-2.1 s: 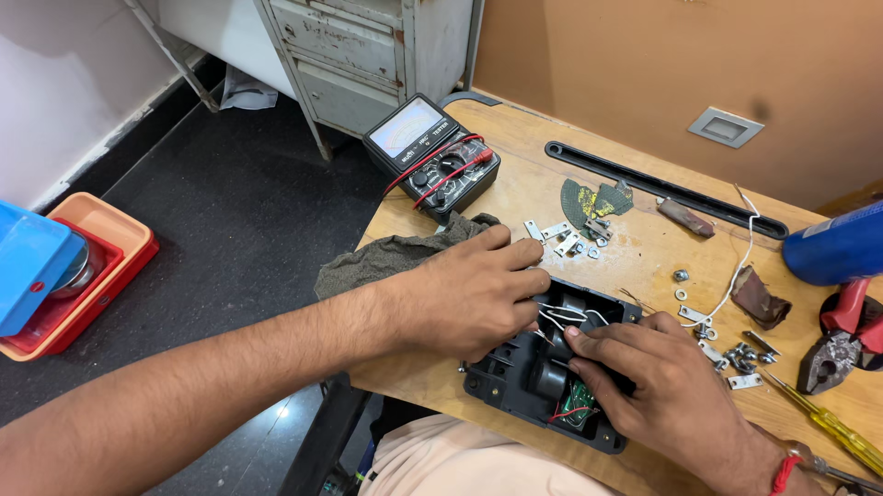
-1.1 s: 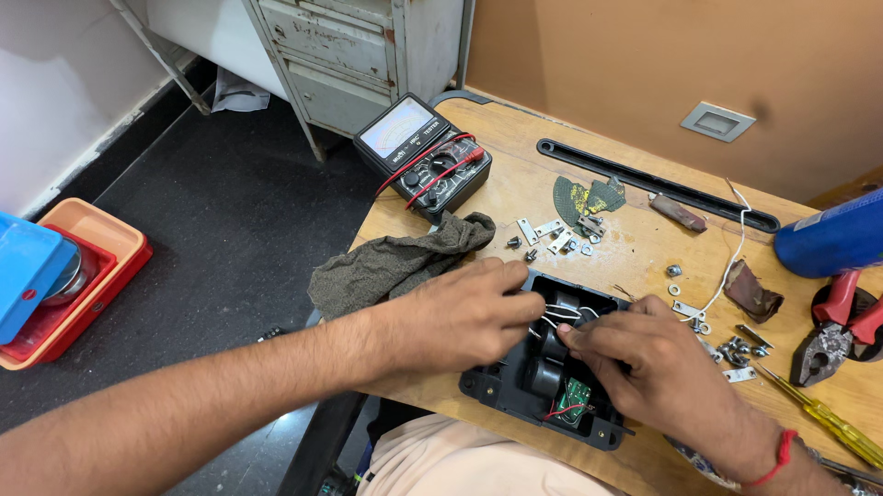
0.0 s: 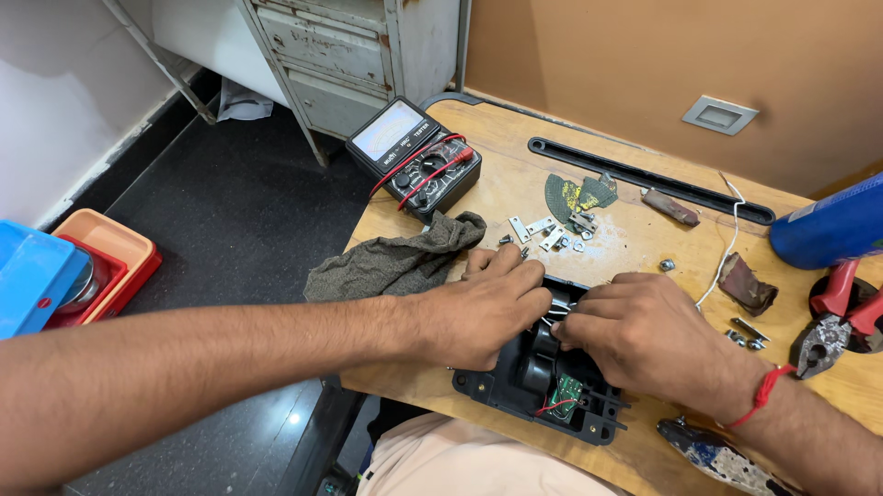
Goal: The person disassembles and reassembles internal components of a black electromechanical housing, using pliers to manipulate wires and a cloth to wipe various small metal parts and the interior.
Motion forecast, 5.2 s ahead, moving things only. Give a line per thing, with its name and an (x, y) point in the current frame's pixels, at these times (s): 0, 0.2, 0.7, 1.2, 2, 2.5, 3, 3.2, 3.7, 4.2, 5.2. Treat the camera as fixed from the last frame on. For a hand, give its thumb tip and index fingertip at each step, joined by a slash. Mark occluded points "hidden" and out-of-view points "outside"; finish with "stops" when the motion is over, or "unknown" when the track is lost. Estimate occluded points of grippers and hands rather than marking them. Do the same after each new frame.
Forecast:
white wire: (548, 321) (548, 323) (534, 313) (531, 314) (534, 315) (537, 316) (538, 315) (539, 313) (535, 313) (536, 317) (539, 320)
left hand: (489, 336)/(524, 314) (499, 336)/(524, 320) (467, 305)/(493, 292) (476, 302)/(476, 289) (475, 302)/(484, 296) (484, 308)/(494, 297) (479, 312)/(493, 300) (471, 305)/(501, 298) (483, 292)/(465, 283) (490, 288)/(465, 285) (473, 311)/(460, 295)

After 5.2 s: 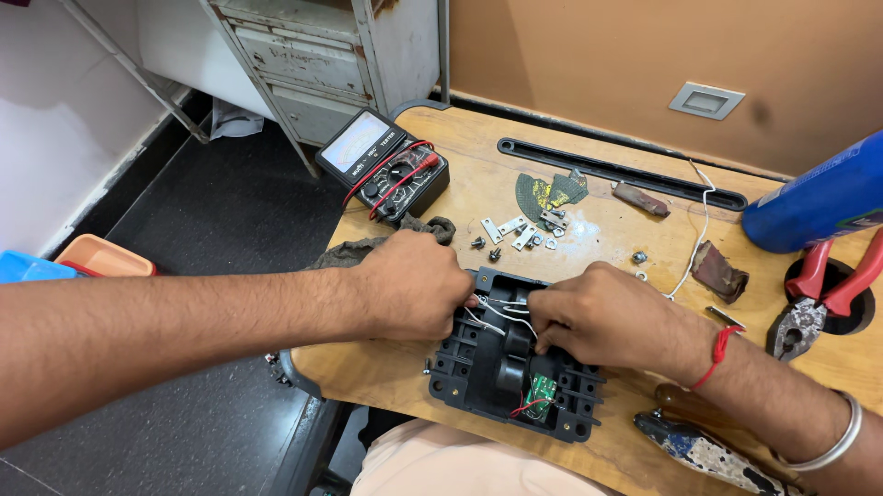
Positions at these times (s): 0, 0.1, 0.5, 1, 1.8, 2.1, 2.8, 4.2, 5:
left hand: (449, 313)/(435, 298) (448, 315)/(436, 298) (444, 323)/(442, 306) (453, 315)/(449, 301) (471, 319)/(445, 320) (461, 341)/(453, 330) (456, 314)/(429, 308) (457, 321)/(442, 322) (478, 325)/(455, 316)
right hand: (548, 338)/(542, 331) (546, 339)/(544, 327) (545, 348)/(558, 310) (539, 349)/(550, 311) (538, 338)/(549, 320) (541, 337)/(514, 315) (535, 349)/(515, 318) (539, 358)/(545, 353) (534, 366)/(546, 367)

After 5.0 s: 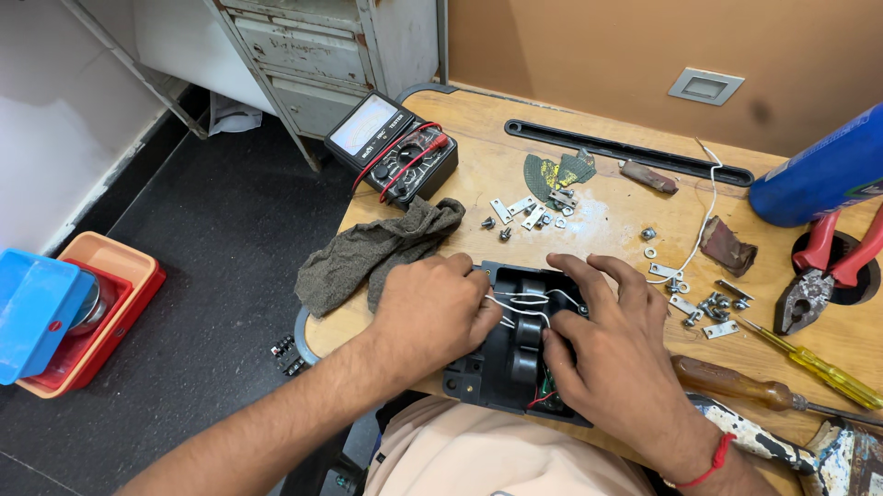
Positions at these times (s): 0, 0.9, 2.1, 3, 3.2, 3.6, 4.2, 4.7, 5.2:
red-handled pliers: (820, 277) (820, 277) (820, 277) (820, 277) (820, 277) (820, 277) (820, 277) (844, 259) (780, 341)
white wire: (524, 311) (518, 316) (520, 330) (515, 314) (517, 313) (510, 312) (525, 315) (532, 309) (516, 298)
left hand: (495, 304)/(471, 297) (480, 316)/(460, 313) (446, 337)/(480, 315) (446, 332)/(480, 319) (445, 336)/(473, 326) (466, 321)/(486, 311) (497, 314)/(502, 302) (513, 330)/(518, 304) (492, 374)/(534, 311)
right hand: (551, 343)/(563, 344) (548, 349)/(560, 338) (550, 357)/(557, 344) (545, 358)/(548, 341) (545, 358)/(548, 340) (539, 352)/(543, 343) outside (851, 222)/(851, 251) outside/(856, 289)

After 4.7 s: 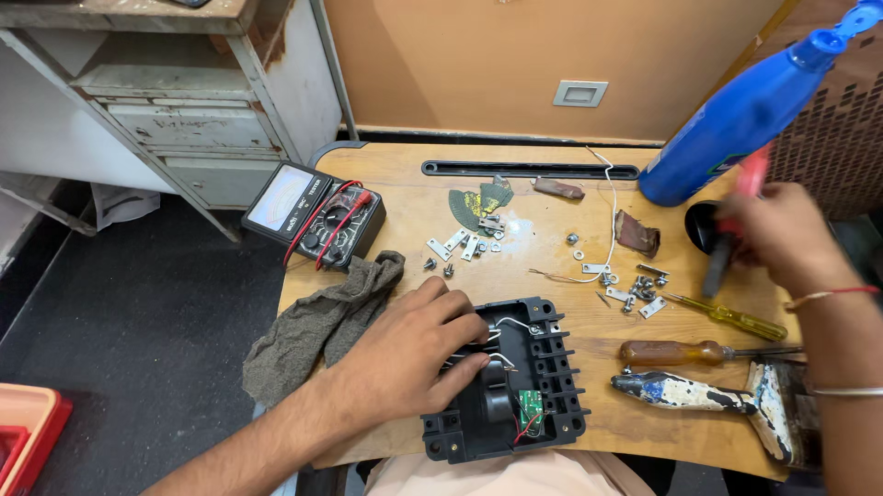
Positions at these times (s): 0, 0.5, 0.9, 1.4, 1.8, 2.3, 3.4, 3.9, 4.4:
red-handled pliers: (731, 227) (703, 323) (622, 324) (588, 317) (553, 329) (552, 337) (554, 337) (554, 338) (550, 346)
white wire: (494, 355) (477, 349) (477, 349) (477, 349) (477, 349) (473, 349) (468, 364) hidden hidden
left hand: (480, 368)/(479, 341) (470, 417)/(495, 345) (477, 409)/(496, 335) (483, 401)/(494, 327) (483, 401)/(495, 329) (477, 405)/(492, 337) (475, 403)/(517, 354) (475, 401)/(509, 355) (475, 401)/(504, 359)
right hand: (728, 196)/(734, 217) (800, 277)/(747, 262) (734, 273)/(705, 237) (657, 299)/(709, 187) (612, 324)/(672, 189) (607, 336)/(651, 255) (614, 322)/(641, 249) (600, 324)/(626, 239) (584, 320)/(604, 240)

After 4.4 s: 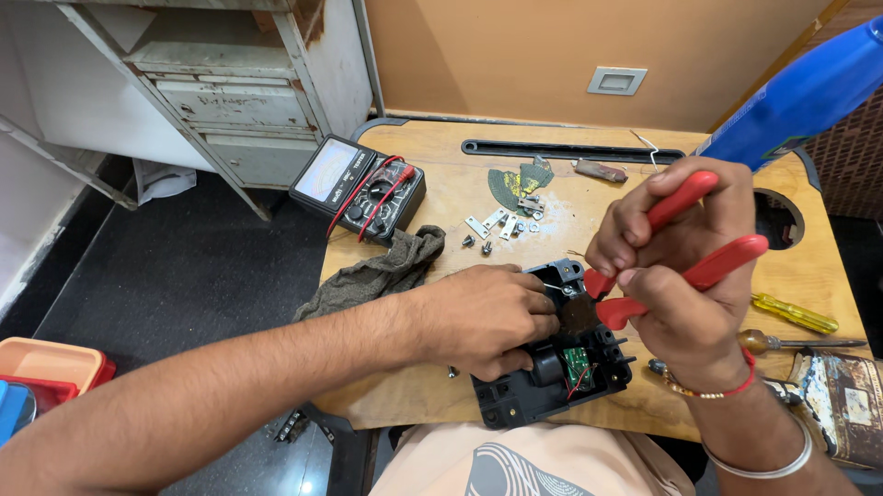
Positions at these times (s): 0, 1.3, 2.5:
red-handled pliers: (614, 296) (674, 270) (780, 248)
white wire: hidden (572, 318) (608, 314)
left hand: (515, 367)/(544, 328) (515, 367)/(545, 319) (504, 345)/(536, 321)
right hand: (638, 282)/(665, 199) (699, 243)/(740, 152) (847, 204)/(867, 185)

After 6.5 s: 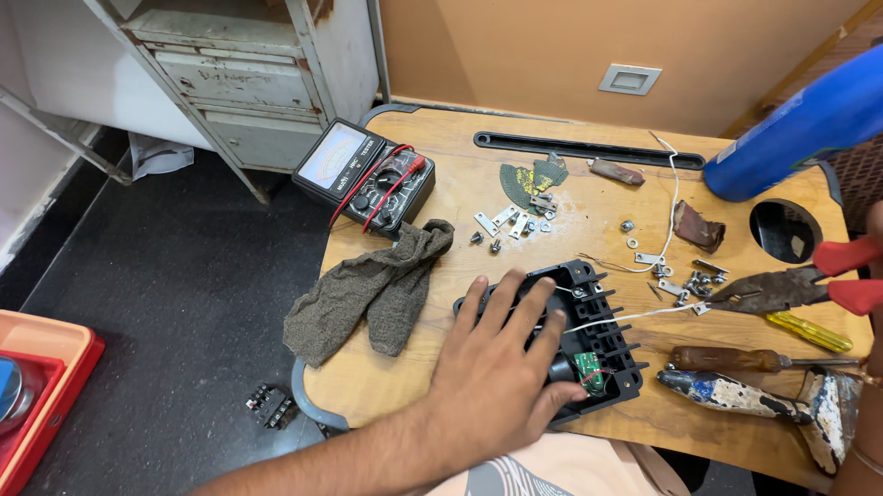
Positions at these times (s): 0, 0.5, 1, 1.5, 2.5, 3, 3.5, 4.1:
red-handled pliers: hidden (832, 266) (826, 256) (822, 248) outside (821, 217) (566, 245) outside
white wire: hidden (632, 315) (631, 317) (630, 310) (602, 320) stops
left hand: (580, 401)/(554, 313) (571, 394)/(555, 324) (569, 397)/(553, 333) (565, 389)/(539, 336) (572, 404)/(545, 332) (569, 396)/(537, 342) (575, 394)/(551, 333) (557, 365)/(552, 324)

